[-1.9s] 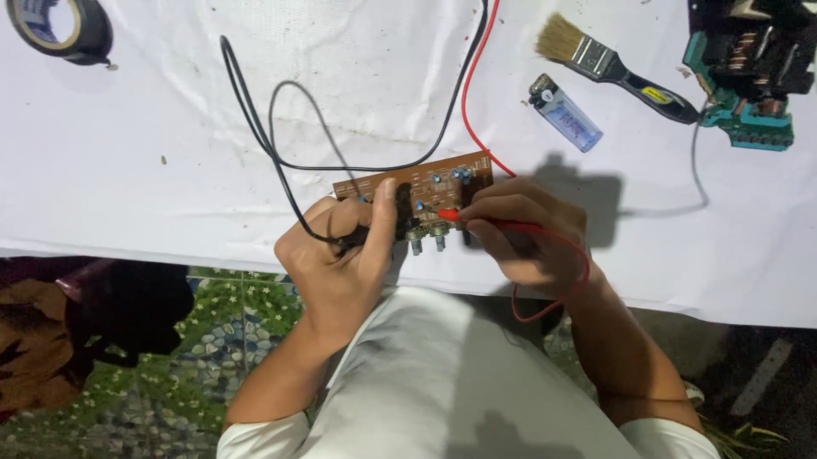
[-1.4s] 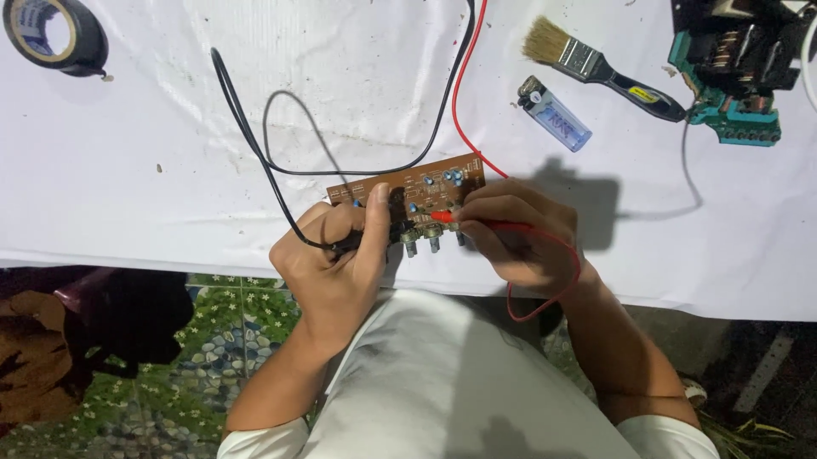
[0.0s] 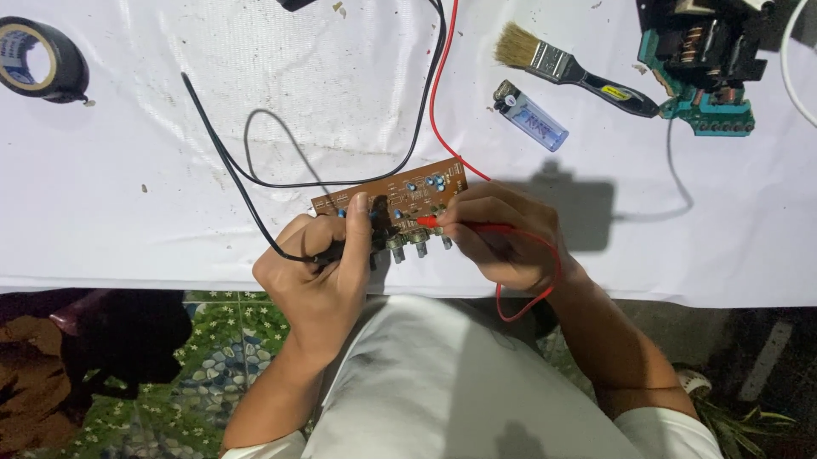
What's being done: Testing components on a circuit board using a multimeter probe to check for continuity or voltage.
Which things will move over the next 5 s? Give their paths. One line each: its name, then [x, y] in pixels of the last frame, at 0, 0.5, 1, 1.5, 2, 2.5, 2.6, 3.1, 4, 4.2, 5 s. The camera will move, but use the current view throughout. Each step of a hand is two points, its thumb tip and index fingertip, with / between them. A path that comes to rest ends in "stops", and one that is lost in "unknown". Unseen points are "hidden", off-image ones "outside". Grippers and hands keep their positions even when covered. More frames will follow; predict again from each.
red multimeter probe: [463, 226] [462, 226] [464, 226] [458, 225] [445, 230] [440, 229] [441, 229] [435, 226] stops
left hand: [361, 198]/[361, 250] [359, 198]/[360, 252] [356, 198]/[361, 254] [358, 198]/[359, 252] [346, 204]/[345, 260] [342, 203]/[344, 260] [343, 204]/[344, 260] [342, 204]/[345, 262] [344, 212]/[346, 266] stops
right hand: [454, 234]/[449, 228] [456, 237]/[443, 228] [451, 233]/[442, 231] [446, 229]/[438, 222] [434, 235]/[423, 227] [427, 230]/[416, 224] [428, 229]/[418, 224] [423, 230]/[408, 224] [420, 223]/[411, 223] [421, 227]/[410, 224] [413, 228]/[406, 227]

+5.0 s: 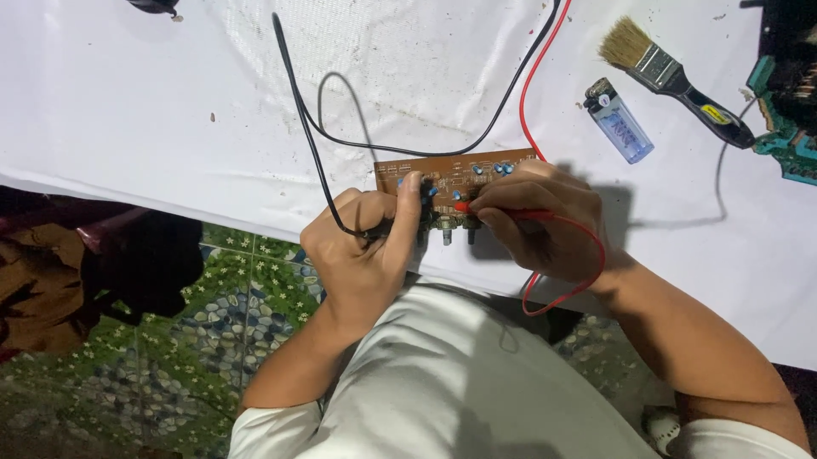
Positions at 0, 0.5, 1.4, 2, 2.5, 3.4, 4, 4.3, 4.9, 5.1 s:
red multimeter probe: [500, 212] [501, 211] [499, 213] [496, 212] [496, 211] [491, 212] [491, 210] [485, 213] [507, 201] [517, 194]
black multimeter probe: [397, 224] [393, 226] [391, 230] [394, 226] [386, 224] [392, 223] [385, 218] [380, 212] [357, 208] [338, 196]
left hand: [414, 178]/[403, 238] [413, 177]/[404, 237] [408, 181]/[401, 240] [411, 178]/[399, 238] [404, 175]/[392, 237] [410, 176]/[396, 236] [397, 171]/[382, 235] [394, 166]/[376, 229] [375, 157]/[367, 221] [348, 145]/[346, 212]
right hand: [478, 209]/[471, 207] [477, 209]/[470, 207] [481, 212]/[470, 208] [475, 212]/[466, 208] [471, 212]/[464, 209] [469, 213]/[460, 209] [469, 210]/[462, 206] [464, 211]/[454, 208] [503, 213]/[481, 196] [503, 217]/[485, 202]

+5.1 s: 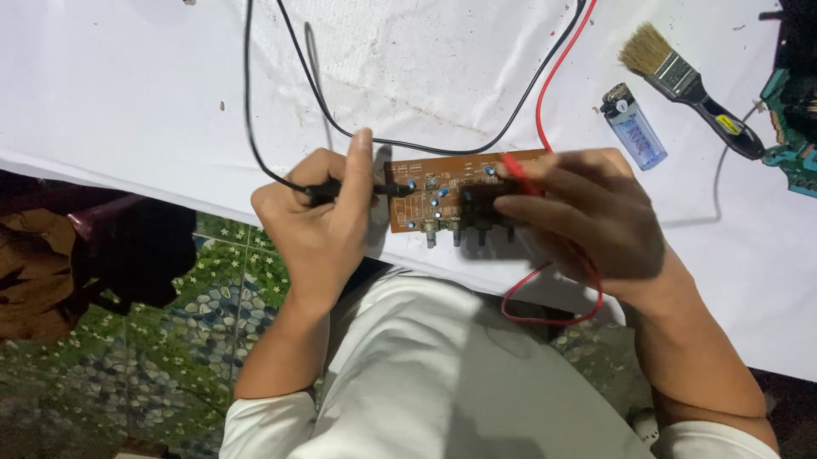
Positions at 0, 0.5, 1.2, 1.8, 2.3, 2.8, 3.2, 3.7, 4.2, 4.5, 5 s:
brown and green circuit board with knobs: [466, 191] [480, 190] [493, 206] [476, 228] [487, 206] [495, 206] stops
red multimeter probe: [536, 196] [551, 188] [551, 247] [532, 211] [581, 208] [525, 262] [523, 241] [515, 237] [511, 231] stops
black multimeter probe: [355, 191] [334, 192] [326, 201] [321, 208] [368, 211] [359, 220] [359, 217] [370, 208] stops
left hand: [367, 140]/[362, 208] [332, 137]/[350, 200] [318, 148]/[343, 205] [318, 153]/[340, 213] [383, 167]/[385, 214] [370, 172]/[369, 237] [370, 165]/[387, 213] [383, 158]/[396, 203] stops
right hand: [520, 219]/[503, 203] [497, 238]/[529, 192] [510, 238]/[524, 254] [475, 264]/[513, 211] [576, 212]/[567, 192] [506, 261]/[490, 242] [502, 240]/[487, 222] [496, 238]/[484, 216] [496, 233]/[480, 209] stops

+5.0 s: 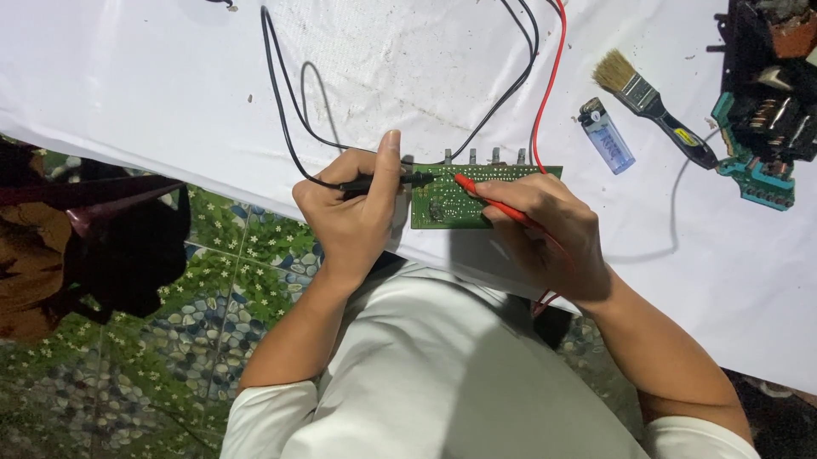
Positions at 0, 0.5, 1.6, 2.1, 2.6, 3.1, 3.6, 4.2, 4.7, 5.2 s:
red multimeter probe: [500, 205] [507, 205] [510, 202] [511, 201] [519, 199] [515, 202] [525, 201] [524, 200] [529, 198] [532, 198]
black multimeter probe: [383, 184] [389, 184] [399, 181] [401, 181] [405, 181] [406, 181] [410, 180] [411, 180] [417, 179] [419, 178]
left hand: [394, 140]/[403, 181] [405, 140]/[412, 181] [415, 138]/[418, 183] [415, 136]/[420, 181] [422, 138]/[422, 185] [421, 137]/[420, 186] [427, 139]/[425, 185] [426, 139]/[425, 183] [431, 139]/[428, 183] [437, 138]/[435, 185]
right hand: [491, 211]/[477, 187] [495, 209]/[482, 187] [501, 207]/[487, 184] [501, 204]/[486, 182] [507, 202]/[493, 181] [504, 205]/[493, 184] [511, 200]/[497, 183] [515, 203]/[501, 184] [518, 199]/[504, 181] [524, 201]/[509, 182]

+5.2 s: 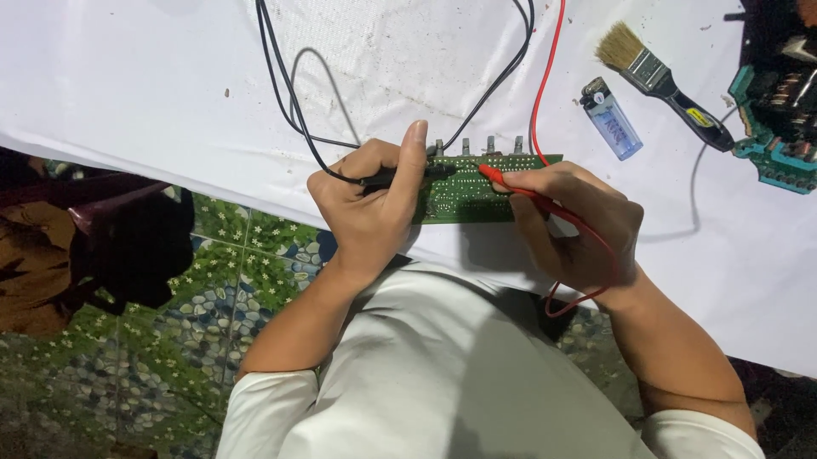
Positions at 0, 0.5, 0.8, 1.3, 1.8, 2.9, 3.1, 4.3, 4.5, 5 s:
red multimeter probe: [526, 194] [527, 194] [533, 193] [533, 193] [539, 193] [539, 192] [539, 191] [545, 191] stops
black multimeter probe: [405, 176] [412, 175] [414, 175] [415, 175] [424, 177] [425, 175] [425, 173] [434, 175] stops
left hand: [422, 132]/[422, 183] [429, 132]/[429, 181] [430, 132]/[430, 178] [435, 132]/[432, 181] [446, 133]/[440, 184] [449, 133]/[441, 183] [448, 131]/[442, 180] [453, 132]/[429, 191] [454, 135]/[437, 188] [458, 134]/[442, 183]
right hand: [518, 197]/[501, 178] [516, 193]/[500, 177] [523, 192]/[508, 177] [524, 190]/[507, 177] [529, 192]/[513, 178] [531, 190]/[516, 179] [532, 189]/[515, 176] [537, 183]/[525, 180] stops

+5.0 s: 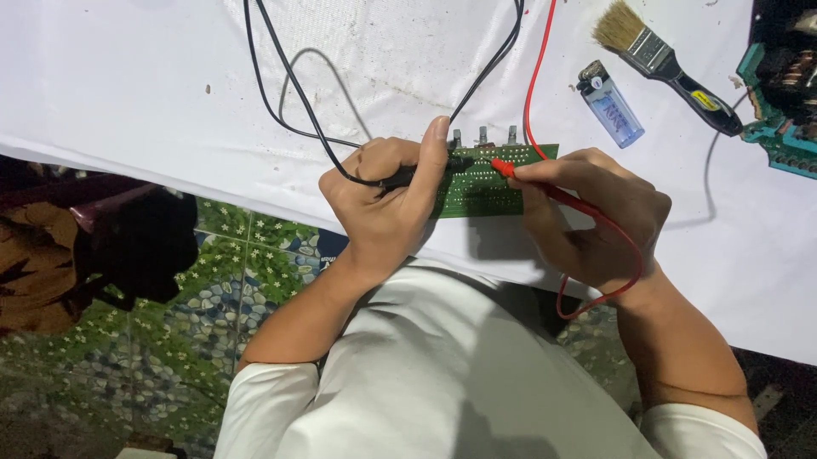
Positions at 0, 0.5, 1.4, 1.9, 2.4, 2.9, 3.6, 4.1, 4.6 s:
red multimeter probe: [541, 186] [541, 187] [549, 185] [549, 185] [556, 184] [555, 184] [564, 184] [570, 183] [591, 177]
black multimeter probe: [425, 172] [424, 172] [427, 172] [433, 174] [435, 174] [438, 174] [451, 175] [455, 177] [452, 183]
left hand: [443, 128]/[429, 180] [441, 127]/[425, 184] [447, 126]/[429, 185] [452, 131]/[436, 181] [455, 130]/[439, 179] [459, 129]/[441, 176] [472, 132]/[460, 174] [477, 134]/[463, 179] [471, 140]/[458, 192]
right hand: [534, 175]/[522, 177] [534, 176]/[522, 177] [542, 173]/[527, 174] [539, 174]/[528, 175] [549, 172]/[536, 174] [550, 173]/[538, 172] [556, 173]/[544, 174] [558, 173]/[551, 169] [583, 173]/[571, 161]

